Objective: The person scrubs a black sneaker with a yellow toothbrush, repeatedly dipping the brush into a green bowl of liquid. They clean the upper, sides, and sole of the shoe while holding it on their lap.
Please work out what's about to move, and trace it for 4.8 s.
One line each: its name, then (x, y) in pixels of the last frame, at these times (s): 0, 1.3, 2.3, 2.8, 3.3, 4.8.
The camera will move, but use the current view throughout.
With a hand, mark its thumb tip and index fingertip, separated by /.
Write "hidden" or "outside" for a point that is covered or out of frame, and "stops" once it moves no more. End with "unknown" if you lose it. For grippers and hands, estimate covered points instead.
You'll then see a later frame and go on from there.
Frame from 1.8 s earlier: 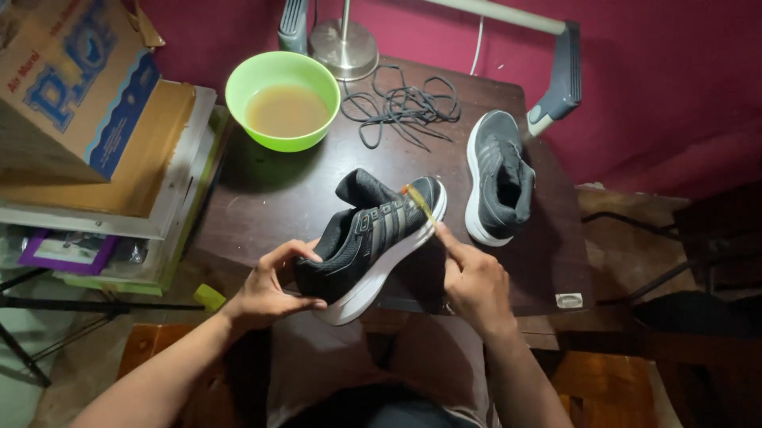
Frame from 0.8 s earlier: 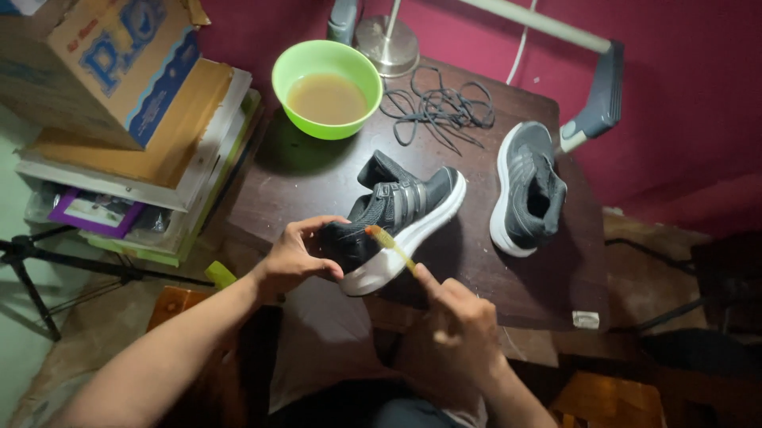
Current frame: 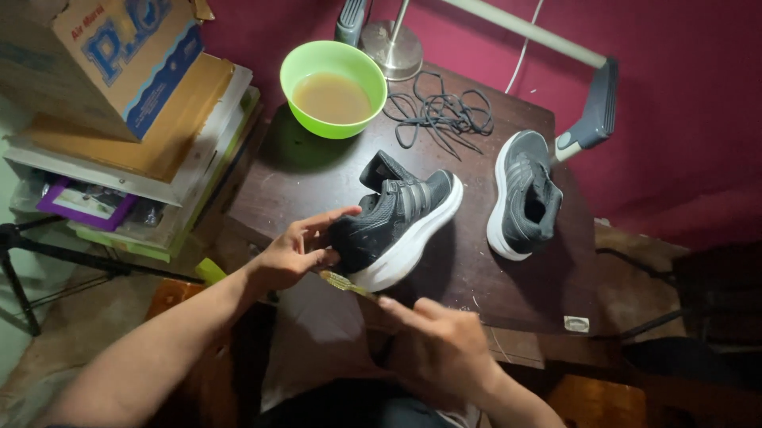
black sneaker with white sole: (392, 224) (399, 240) (392, 230) (396, 233) (395, 235) (372, 270)
yellow toothbrush: (355, 289) (407, 265) (380, 292) (387, 280) (414, 246) (380, 205)
left hand: (341, 256)/(358, 214) (312, 277)/(357, 245) (303, 257)/(340, 235) (292, 263)/(343, 241) (312, 263)/(342, 243) (339, 215)/(322, 224)
right hand: (408, 342)/(384, 299) (434, 321)/(426, 289) (432, 320)/(405, 301) (434, 321)/(410, 293) (442, 294)/(431, 266) (386, 256)/(406, 202)

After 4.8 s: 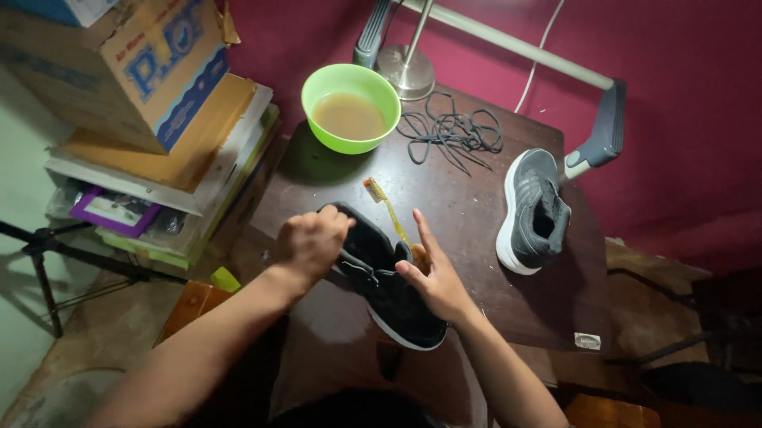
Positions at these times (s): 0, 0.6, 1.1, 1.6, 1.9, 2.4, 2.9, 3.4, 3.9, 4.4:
black sneaker with white sole: (383, 279) (357, 289) (338, 295) (345, 295) (344, 294) (348, 288) (353, 281) (359, 281) (353, 274) (353, 281)
yellow toothbrush: (392, 216) (460, 196) (372, 113) (374, 108) (376, 105) (379, 103) (383, 111) (373, 120) (374, 118) (401, 163)
left hand: (353, 226)/(336, 234) (384, 263)/(381, 235) (316, 281)/(317, 272) (327, 276)/(346, 237) (331, 275)/(351, 227) (319, 260)/(354, 225) (327, 264)/(351, 214) (341, 261)/(366, 216) (335, 255)/(354, 225) (336, 266)/(370, 221)
right hand: (397, 266)/(417, 214) (469, 223)/(471, 193) (394, 128)/(393, 122) (396, 126)/(387, 112) (400, 137)/(390, 112) (400, 140)/(391, 111) (399, 144)/(388, 116) (399, 152)/(382, 125) (394, 154)/(383, 123) (433, 207)/(408, 168)

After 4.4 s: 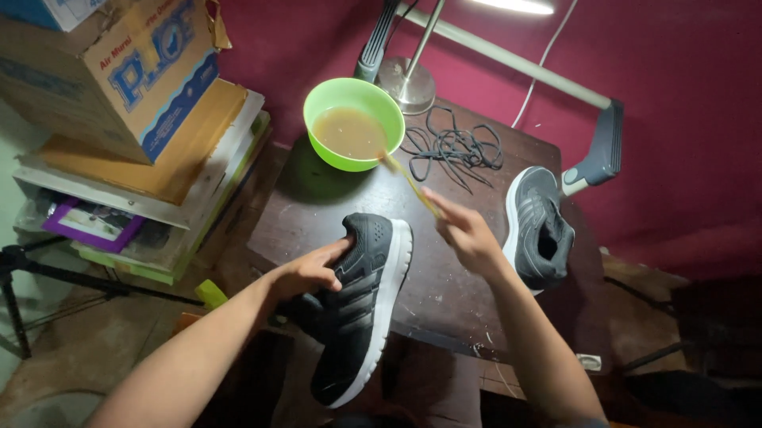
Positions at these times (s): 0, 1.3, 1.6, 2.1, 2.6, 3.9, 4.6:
black sneaker with white sole: (360, 306) (376, 331) (379, 334) (378, 333) (375, 336) (375, 326) (361, 321)
yellow toothbrush: (412, 183) (420, 303) (429, 310) (432, 300) (441, 328) (426, 332) (416, 271)
left hand: (343, 291)/(376, 241) (342, 355)/(368, 333) (342, 359)/(353, 339) (340, 358)/(356, 337) (340, 357)/(366, 339) (343, 339)/(393, 310) (342, 319)/(373, 281)
right hand: (444, 229)/(419, 189) (470, 345)/(452, 312) (503, 355)/(461, 317) (489, 336)/(465, 315) (492, 358)/(470, 334) (478, 352)/(458, 338) (465, 312)/(443, 288)

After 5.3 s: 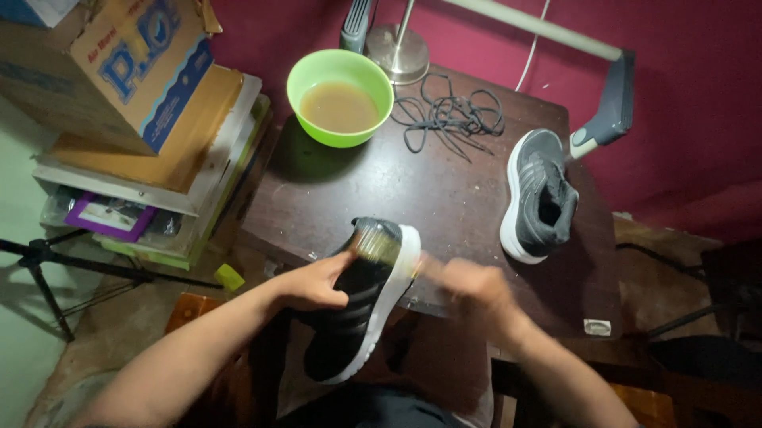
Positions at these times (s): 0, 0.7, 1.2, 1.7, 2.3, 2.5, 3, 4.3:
yellow toothbrush: (395, 256) (398, 264) (401, 263) (389, 286) (374, 295) (375, 271) (395, 234) (389, 226)
left hand: (344, 297)/(373, 265) (341, 289)/(369, 242) (330, 279)/(373, 245) (331, 267)/(375, 236) (325, 239)/(377, 234) (316, 219)/(379, 226) (318, 206)/(366, 223) (321, 228)/(386, 232)
right hand: (441, 290)/(415, 265) (445, 292)/(426, 274) (451, 290)/(428, 273) (449, 314)/(415, 293) (440, 328)/(402, 300) (419, 314)/(395, 279) (436, 280)/(418, 253) (434, 260)/(411, 240)

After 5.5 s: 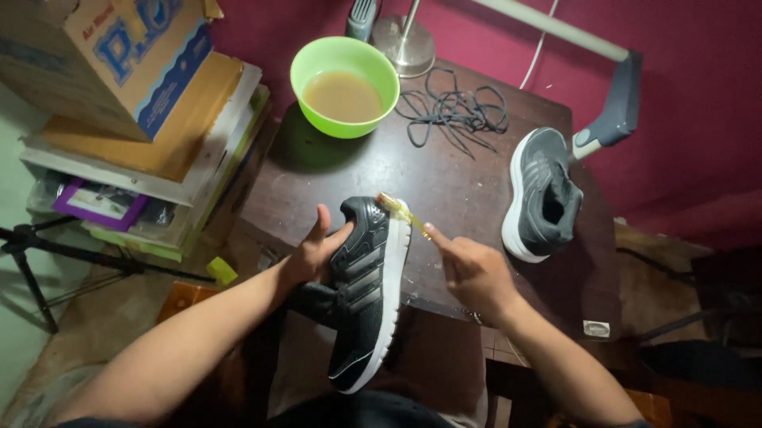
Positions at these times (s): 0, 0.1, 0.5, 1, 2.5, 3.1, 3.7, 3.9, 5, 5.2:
black sneaker with white sole: (368, 290) (367, 290) (370, 291) (369, 290) (367, 291) (368, 290) (377, 288) (372, 288) (378, 279) (382, 282)
yellow toothbrush: (407, 215) (402, 233) (391, 229) (376, 260) (395, 233) (424, 126) (371, 94) (373, 89) (406, 185) (390, 273)
left hand: (320, 205)/(386, 220) (319, 207)/(385, 220) (319, 216)/(372, 218) (312, 207)/(370, 217) (323, 202)/(374, 214) (326, 197)/(383, 211) (345, 272)/(374, 224) (348, 276)/(380, 227) (332, 247)/(382, 213) (331, 236)/(372, 219)
right hand: (445, 251)/(427, 228) (445, 288)/(426, 251) (434, 301)/(408, 247) (426, 300)/(397, 269) (448, 263)/(428, 268) (455, 164)/(433, 131) (394, 105)/(380, 98) (401, 117)/(387, 98) (446, 219)/(428, 206) (443, 301)/(420, 278)

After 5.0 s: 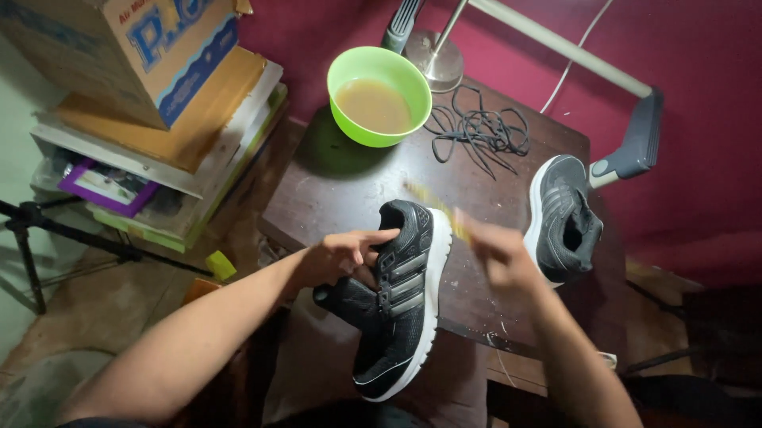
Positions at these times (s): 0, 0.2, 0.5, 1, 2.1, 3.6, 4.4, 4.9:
black sneaker with white sole: (401, 297) (404, 300) (403, 302) (400, 303) (400, 302) (411, 307) (414, 306) (422, 311)
yellow toothbrush: (437, 206) (413, 292) (412, 288) (426, 298) (415, 329) (414, 330) (436, 300) (459, 268)
left hand: (359, 261)/(409, 231) (358, 250)/(395, 235) (355, 248)/(397, 236) (356, 248)/(394, 235) (381, 268)/(405, 229) (375, 244)/(414, 238) (376, 244)/(414, 240) (378, 261)/(408, 238)
right hand: (474, 243)/(457, 229) (465, 325)/(444, 300) (463, 326)/(439, 304) (471, 340)/(458, 308) (474, 358)/(444, 337) (481, 350)/(440, 334) (496, 330)/(464, 312) (505, 324)/(484, 286)

